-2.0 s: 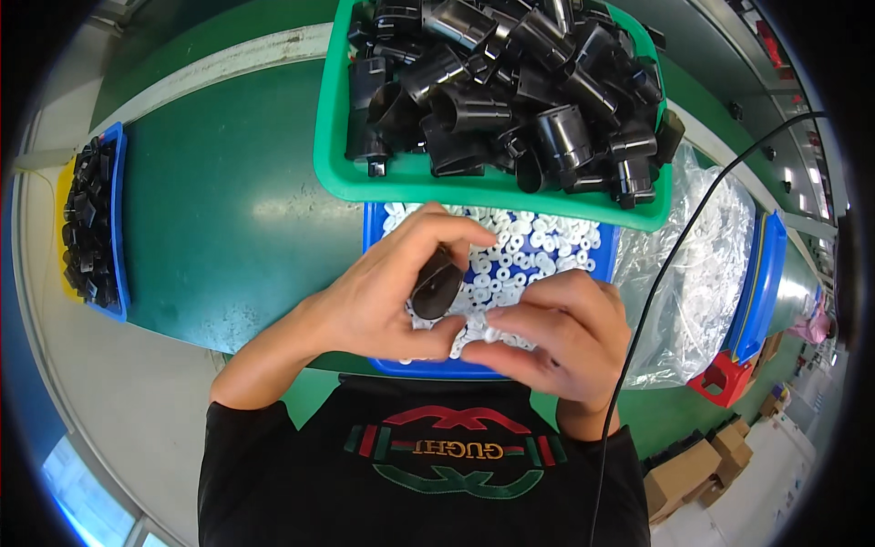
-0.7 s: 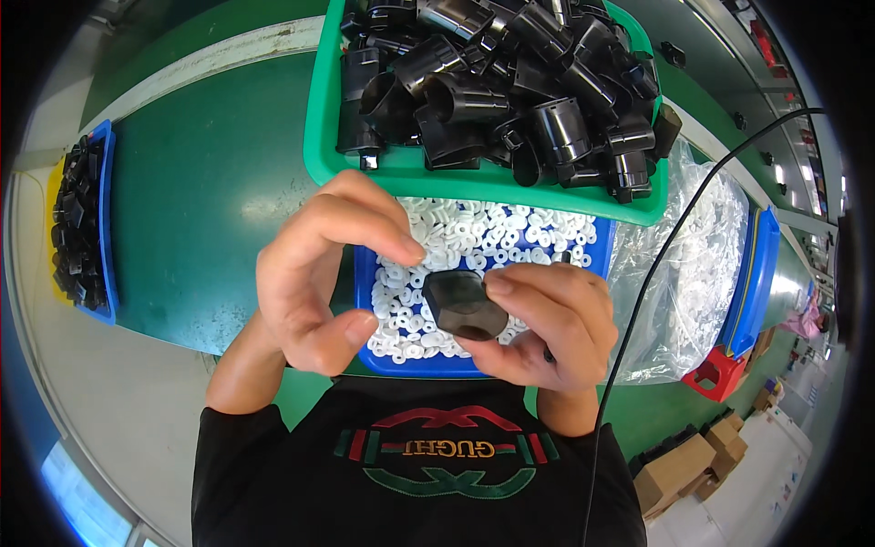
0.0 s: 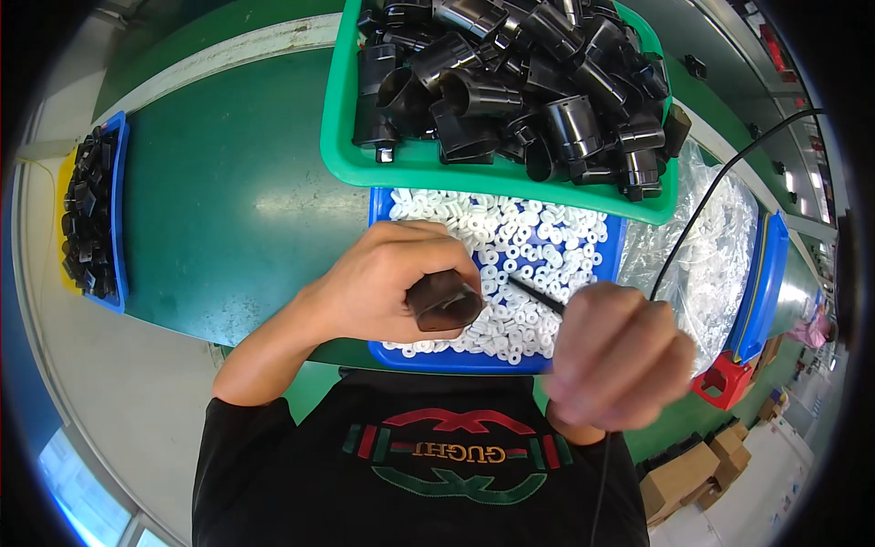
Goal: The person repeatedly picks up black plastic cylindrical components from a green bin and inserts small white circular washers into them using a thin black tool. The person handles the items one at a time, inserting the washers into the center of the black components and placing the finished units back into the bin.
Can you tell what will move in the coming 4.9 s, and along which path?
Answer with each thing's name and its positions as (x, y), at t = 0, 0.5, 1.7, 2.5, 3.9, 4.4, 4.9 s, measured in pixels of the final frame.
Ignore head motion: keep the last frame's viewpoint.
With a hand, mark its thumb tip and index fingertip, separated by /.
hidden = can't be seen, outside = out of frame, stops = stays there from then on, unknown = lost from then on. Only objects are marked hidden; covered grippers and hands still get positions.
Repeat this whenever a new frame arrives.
black plastic cylindrical component: (444, 301) (439, 300) (367, 235) outside hidden outside hidden
black plastic cylindrical component: hidden hidden hidden hidden outside (433, 291) (455, 287)
thin black rod tool: (544, 298) hidden hidden (571, 233) (568, 235) (581, 271) (599, 338)
left hand: (455, 323)/(467, 289) (455, 328)/(462, 285) (392, 284)/(378, 221) outside outside (441, 316)/(491, 275) (459, 345)/(496, 224)
right hand: (602, 403)/(597, 418) (495, 399)/(530, 403) (531, 262)/(531, 264) (486, 247)/(494, 239) (478, 250)/(485, 240) (498, 257)/(501, 248) (510, 314)/(518, 298)

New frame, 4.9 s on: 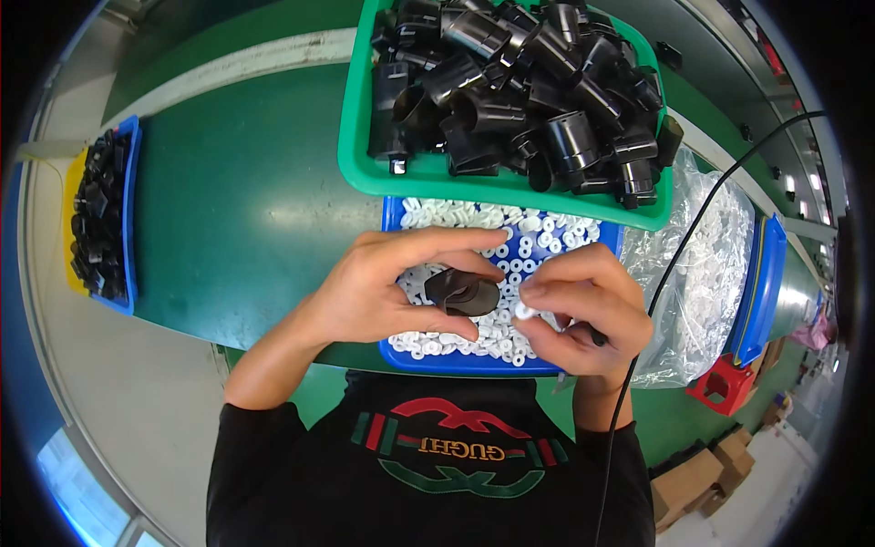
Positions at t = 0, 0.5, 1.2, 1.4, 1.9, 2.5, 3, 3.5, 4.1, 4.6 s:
black plastic cylindrical component: (462, 291) (470, 318) (480, 305) (476, 313) (452, 315) (458, 314) (449, 308) (377, 279) outside outside
thin black rod tool: (596, 335) (562, 340) (565, 338) (564, 345) (559, 336) hidden hidden hidden (583, 240) (577, 237)
left hand: (466, 346)/(500, 232) (462, 367)/(510, 229) (358, 258)/(433, 232) (457, 325)/(481, 239) (468, 330)/(477, 307) (471, 336)/(474, 298) (463, 333)/(460, 296) (402, 298)/(403, 273) outside outside
right hand: (514, 316)/(520, 299) (477, 349)/(480, 295) (486, 324)/(495, 285) (484, 333)/(493, 294) (652, 430)/(660, 427) (484, 385)/(529, 404) (483, 362)/(524, 371) (554, 323)/(568, 314) (510, 263)/(509, 250) (503, 261)/(505, 253)

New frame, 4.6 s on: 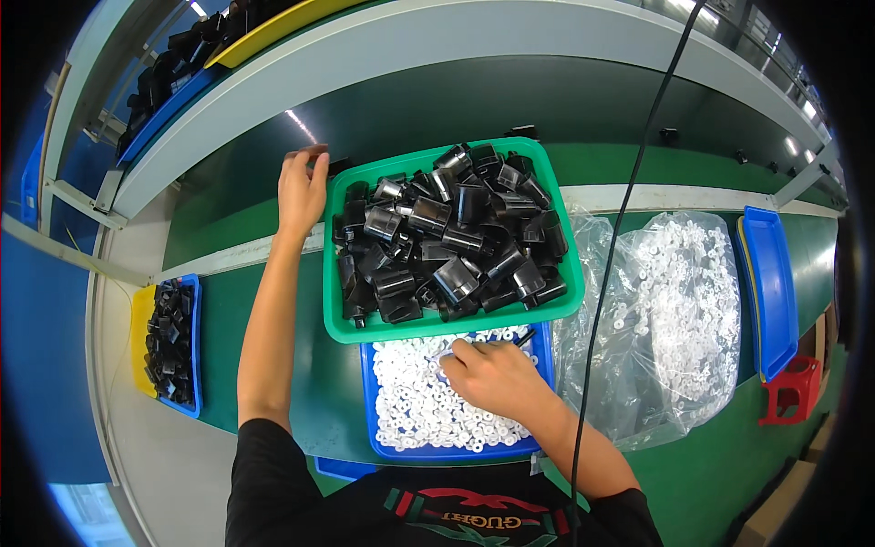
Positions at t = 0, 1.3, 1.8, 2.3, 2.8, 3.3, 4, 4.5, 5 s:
black plastic cylindrical component: hidden (416, 384) (427, 391) (424, 408) (423, 413) (427, 414) (416, 418) (393, 397) (251, 212)
thin black rod tool: (524, 339) (508, 386) (492, 373) (486, 351) (409, 400) (386, 390) (448, 368) (484, 354) (523, 350)
small white washer: hidden (465, 381) (427, 387) hidden hidden hidden hidden hidden hidden
left hand: (332, 160)/(327, 149) (411, 400)/(401, 372) (415, 405)/(410, 381) (438, 423)/(443, 390) (434, 433)/(433, 397) (438, 434)/(433, 391) (430, 431)/(424, 397) (400, 410)/(399, 383) (255, 214)/(262, 204)
right hand: (463, 373)/(462, 367) (467, 384)/(469, 369) (439, 404)/(436, 369) (446, 415)/(433, 392) (424, 454)/(463, 457) (399, 437)/(422, 445) (412, 450)/(418, 454) (459, 419)/(462, 418) (460, 381)/(461, 376)

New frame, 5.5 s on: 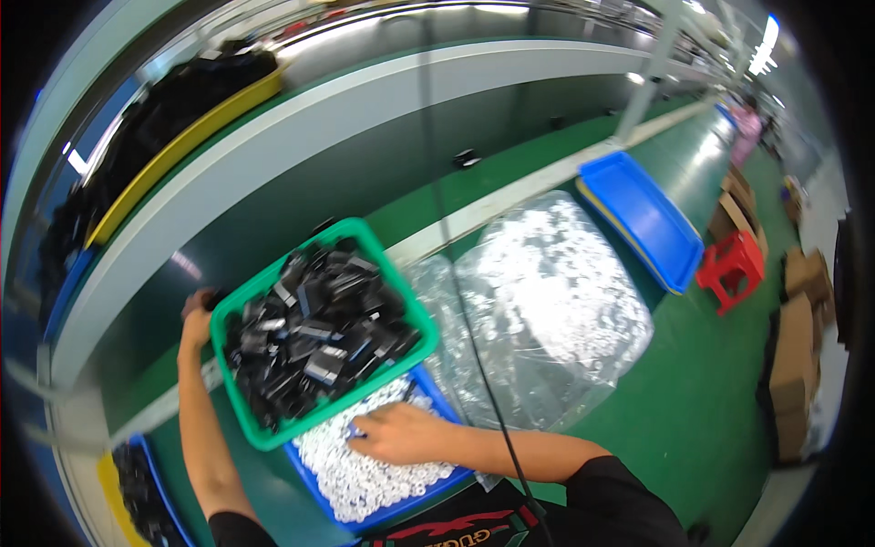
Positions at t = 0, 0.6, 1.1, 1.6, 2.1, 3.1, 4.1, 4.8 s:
black plastic cylindrical component: hidden (247, 346) (234, 354) (294, 455) (341, 462) (352, 451) (346, 478) (348, 477)
thin black rod tool: hidden hidden (412, 395) (398, 437) (388, 457) (374, 434) (363, 427) (304, 471)
small white washer: hidden hidden hidden (371, 438) (356, 474) hidden hidden hidden
left hand: (222, 306)/(210, 290) (246, 367)/(249, 326) (240, 372)/(233, 333) (319, 475)/(291, 439) (353, 491)/(324, 460) (340, 475)/(316, 453) (350, 485)/(339, 441) (360, 487)/(347, 465)
right hand: (374, 449)/(374, 442) (368, 456)/(365, 443) (376, 446)/(361, 439) (374, 451)/(366, 439) (357, 491)/(340, 468) (359, 460)/(326, 439) (367, 476)/(329, 473) (319, 496)/(358, 496)

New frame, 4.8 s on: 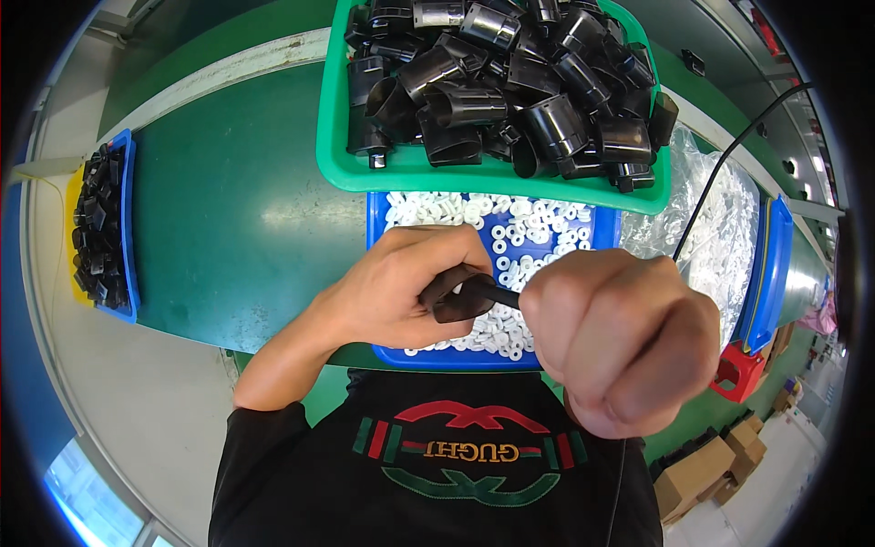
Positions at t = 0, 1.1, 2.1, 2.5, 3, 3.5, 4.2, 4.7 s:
black plastic cylindrical component: hidden hidden (642, 21) (642, 21) (681, 43) (760, 111) (662, 58) (700, 76)
black plastic cylindrical component: (457, 294) (452, 288) (428, 278) (425, 299) (431, 295) (437, 294) (427, 279) (435, 277)
thin black rod tool: (503, 295) (536, 288) hidden hidden hidden hidden hidden hidden
left hand: (461, 316)/(475, 278) (488, 299)/(481, 270) (451, 289)/(455, 266) (441, 300)/(462, 283) (445, 297)/(463, 279) (449, 296)/(465, 281) (444, 287)/(454, 270) (462, 286)/(461, 271)
right hand: (579, 399)/(617, 407) (614, 369)/(615, 374) (694, 196)/(694, 181) (700, 86)/(696, 59) (670, 59)/(674, 39) (711, 124)/(732, 89) (653, 70)/(656, 48) (703, 95)/(699, 90)

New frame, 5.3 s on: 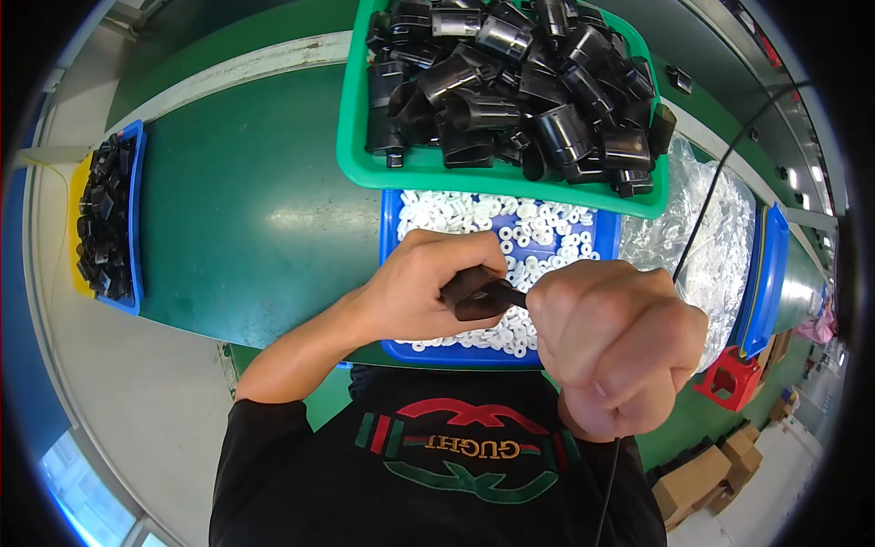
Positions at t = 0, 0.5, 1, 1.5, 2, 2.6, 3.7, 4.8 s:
black plastic cylindrical component: (474, 294) (479, 296) (474, 296) (469, 299) (449, 283) (420, 279) hidden hidden
thin black rod tool: (510, 295) (501, 299) (492, 303) hidden hidden hidden hidden (597, 338)
left hand: (497, 312)/(496, 280) (497, 325)/(495, 288) (490, 322)/(489, 286) (491, 326)/(489, 291) (478, 311)/(462, 273) (454, 299)/(428, 275) (360, 2)/outside (502, 298)/(490, 242)
right hand: (552, 379)/(604, 392) (533, 342)/(555, 377) (546, 372)/(580, 399) (522, 355)/(541, 394) (461, 365)/(508, 380) (536, 268)/(534, 262) (495, 261)/(500, 253) (516, 309)/(540, 279)

